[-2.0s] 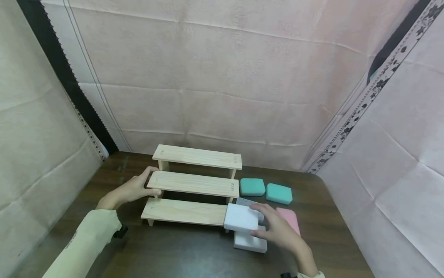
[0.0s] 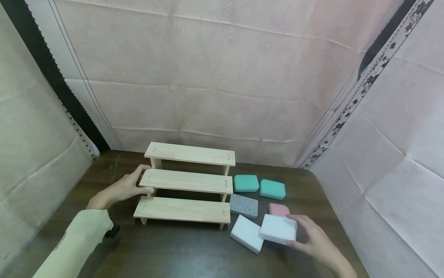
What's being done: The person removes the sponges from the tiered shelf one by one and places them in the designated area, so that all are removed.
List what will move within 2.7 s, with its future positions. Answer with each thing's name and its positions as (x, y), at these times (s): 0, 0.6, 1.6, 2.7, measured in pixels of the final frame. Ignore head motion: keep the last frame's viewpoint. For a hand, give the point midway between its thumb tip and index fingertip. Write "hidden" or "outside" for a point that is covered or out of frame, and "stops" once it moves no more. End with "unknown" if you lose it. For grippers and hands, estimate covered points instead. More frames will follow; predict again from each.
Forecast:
white rectangular sponge: (278, 229) (285, 235) (287, 248) (281, 237)
right hand: (284, 229) (293, 237) (295, 247) (288, 240)

